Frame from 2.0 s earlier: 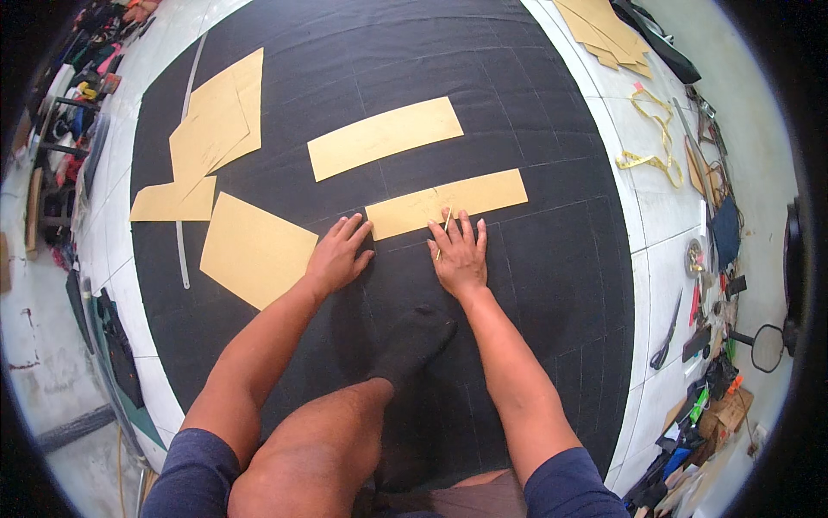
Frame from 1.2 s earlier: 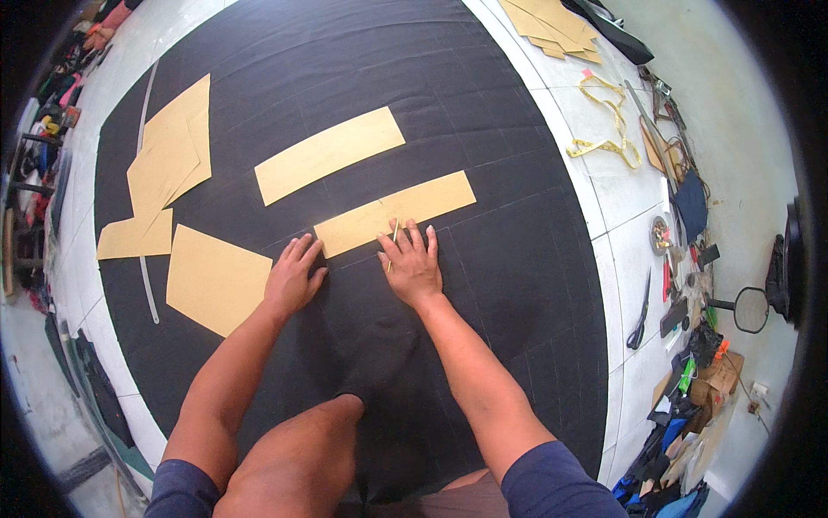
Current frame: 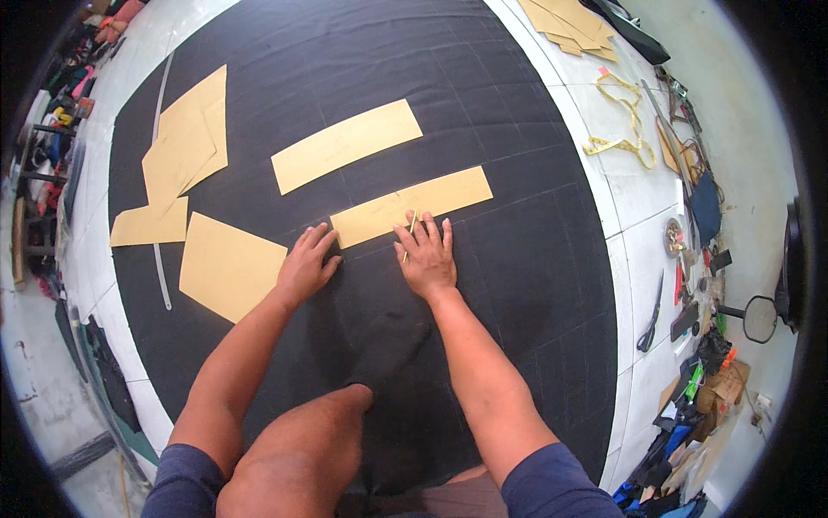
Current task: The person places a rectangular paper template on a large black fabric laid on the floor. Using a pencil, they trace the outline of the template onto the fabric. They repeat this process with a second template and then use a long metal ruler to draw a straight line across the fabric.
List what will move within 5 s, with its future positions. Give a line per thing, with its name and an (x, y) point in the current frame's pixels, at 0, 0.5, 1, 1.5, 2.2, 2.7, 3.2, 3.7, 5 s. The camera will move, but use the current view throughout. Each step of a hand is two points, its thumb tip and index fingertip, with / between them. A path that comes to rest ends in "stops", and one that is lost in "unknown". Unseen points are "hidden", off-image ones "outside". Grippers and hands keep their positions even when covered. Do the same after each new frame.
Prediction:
yellow pencil: (411, 233) (412, 233) (412, 234) (412, 233) (415, 240) (416, 242) (418, 242) (417, 242) (451, 233)

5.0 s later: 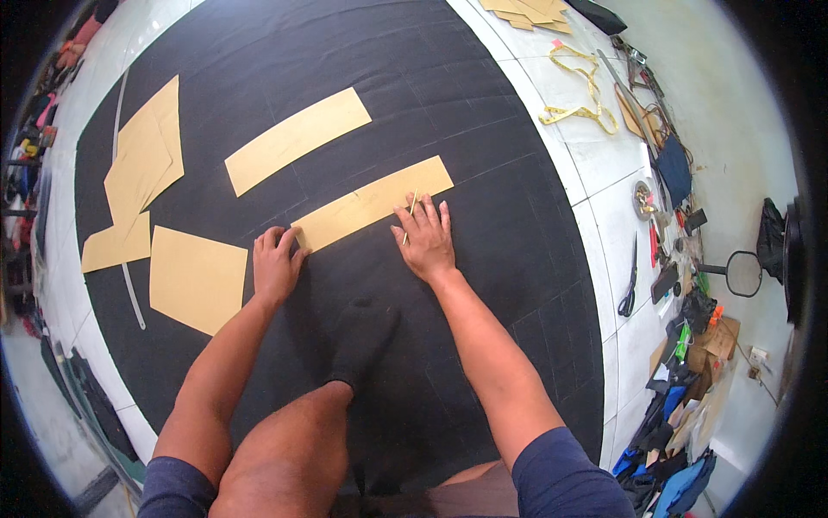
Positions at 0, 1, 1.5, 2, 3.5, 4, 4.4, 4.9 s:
yellow pencil: (410, 216) (409, 214) (417, 216) (319, 199) (386, 180) (428, 163) (454, 154) (453, 158)
left hand: (305, 251)/(295, 228) (327, 258)/(341, 231) (371, 272)/(369, 225) (376, 276)/(365, 229) (383, 273)/(369, 225) (379, 272)/(367, 225) (381, 265)/(372, 213) (385, 261)/(373, 211)
right hand: (396, 228)/(398, 205) (395, 229)/(398, 206) (401, 228)/(405, 206) (318, 201)/(315, 198) (379, 179)/(382, 179) (421, 161)/(424, 161) (451, 151)/(452, 153) (447, 157)/(449, 156)

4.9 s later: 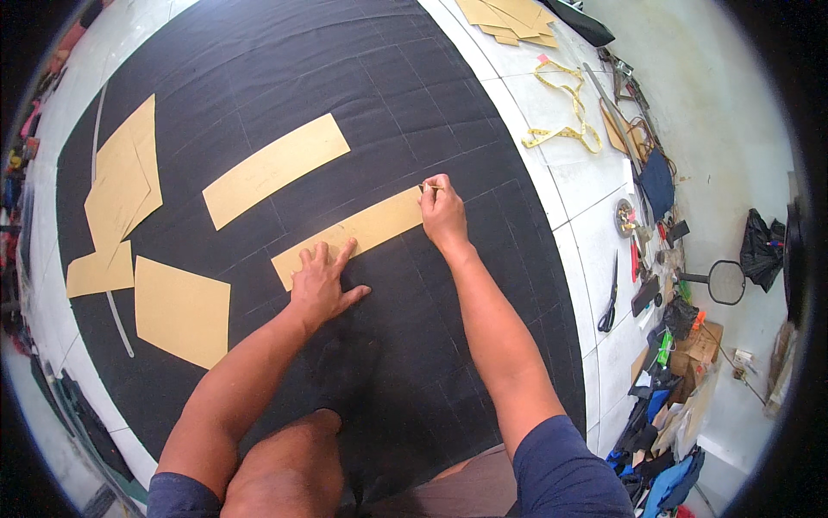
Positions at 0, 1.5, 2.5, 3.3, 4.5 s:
narrow rectangular tan paper template: (354, 234) (353, 232) (352, 231) (229, 228) (220, 221)
yellow pencil: (432, 186) (432, 193) (484, 250) (501, 420) outside
left hand: (366, 293)/(352, 241) (389, 254)/(402, 215) (371, 249)/(365, 208) (190, 272)/(171, 262) outside/(169, 483)
right hand: (426, 185)/(428, 184) (428, 191)/(426, 186) (479, 251)/(474, 243) (494, 420)/(490, 410) outside

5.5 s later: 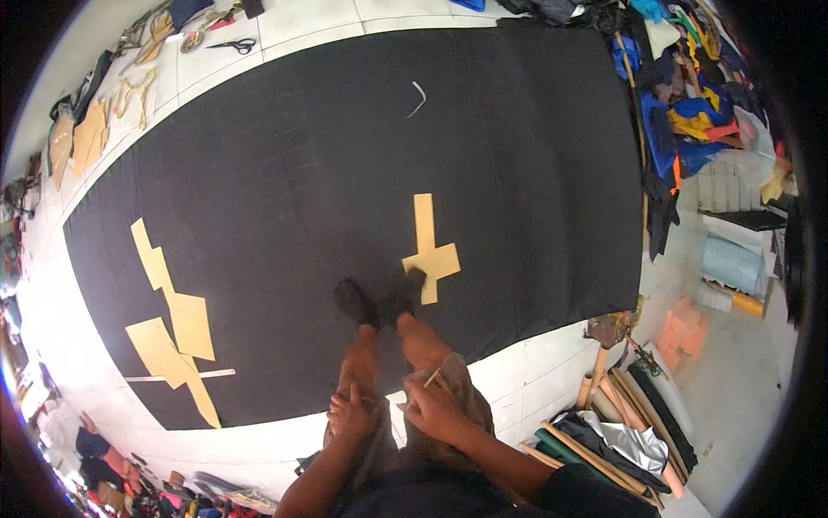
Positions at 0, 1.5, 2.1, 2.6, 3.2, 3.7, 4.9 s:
yellow pencil: (433, 376) (518, 427) hidden hidden hidden hidden hidden
left hand: (383, 407)/(349, 382) (461, 443)/(453, 435) (480, 460)/(473, 459) (533, 446)/(521, 439) (493, 447)/(488, 444) (438, 481)/(435, 477) (416, 459)/(422, 460)
right hand: (403, 408)/(410, 384) (514, 434)/(521, 426) (564, 387)/(565, 385) (601, 350)/(600, 353) (592, 357)/(590, 349) (492, 391)/(482, 381) (247, 363)/(234, 355)

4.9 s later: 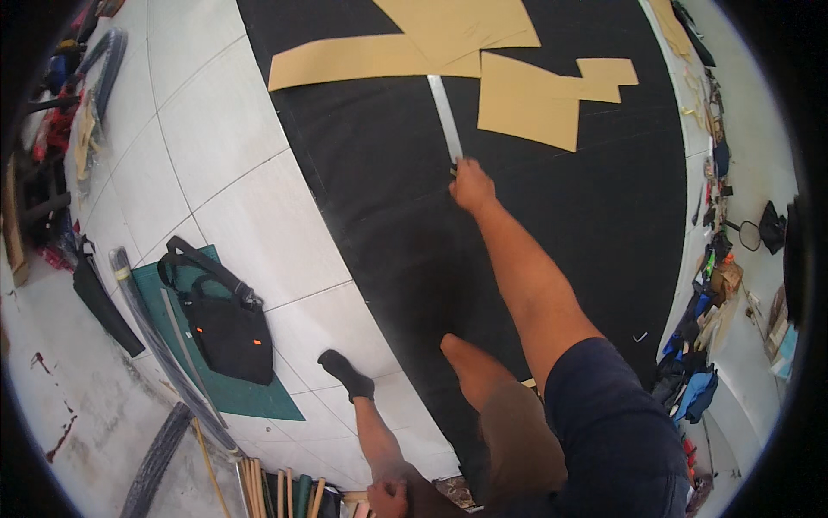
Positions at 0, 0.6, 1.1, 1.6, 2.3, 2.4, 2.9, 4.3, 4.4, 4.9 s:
long metal ruler: (428, 58) (420, 60) (384, 110) (333, 258) (323, 473) (309, 473) (310, 463) (447, 511) (471, 513) (507, 511)
left hand: (404, 481)/(392, 481) (410, 475)/(406, 483) (404, 478)/(395, 480) (362, 481)/(355, 480) (301, 462)/(310, 461) (302, 457)/(306, 460) (296, 488)/(296, 489) outside outside outside
right hand: (453, 185)/(460, 159) (440, 150)/(462, 130) (395, 245)/(416, 224) (347, 385)/(355, 386) (298, 502)/(307, 485) outside/(302, 499) (536, 473)/(559, 465) (526, 498)/(526, 497) (537, 496)/(536, 495) (574, 482)/(574, 476)

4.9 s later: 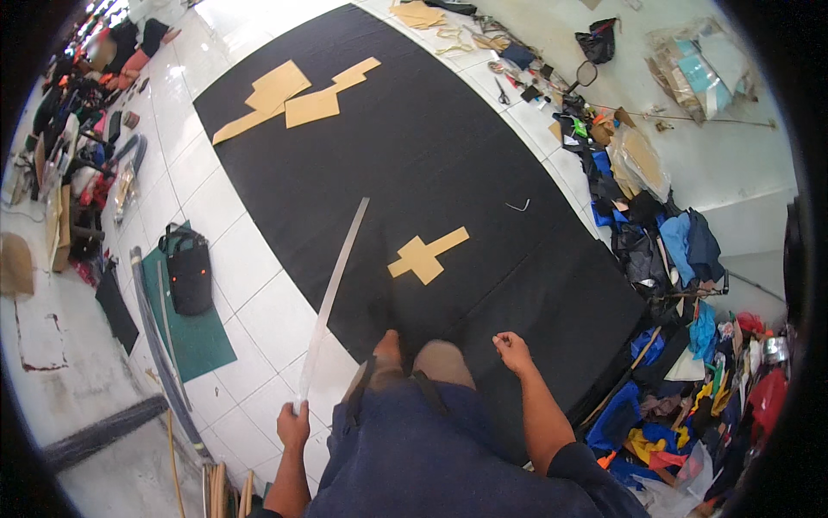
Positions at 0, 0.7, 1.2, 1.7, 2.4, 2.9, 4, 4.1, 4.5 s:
long metal ruler: (327, 304) (323, 285) (378, 258) (422, 235) (391, 225) (385, 230) (370, 233) (371, 231) (379, 227)
left hand: (305, 402)/(296, 409) (303, 389)/(292, 394) (325, 343)/(312, 348) (360, 302)/(347, 306) (332, 275)/(328, 266) (323, 287)/(308, 292) (315, 280)/(298, 290) (314, 282)/(297, 292) (311, 283)/(294, 296)
right hand: (495, 338)/(499, 337) (485, 290)/(492, 290) (418, 270)/(405, 246) (453, 217)/(444, 204) (421, 211)/(419, 200) (437, 201)/(442, 188) (435, 198)/(436, 185) (434, 198)/(436, 185) (438, 191)/(444, 179)

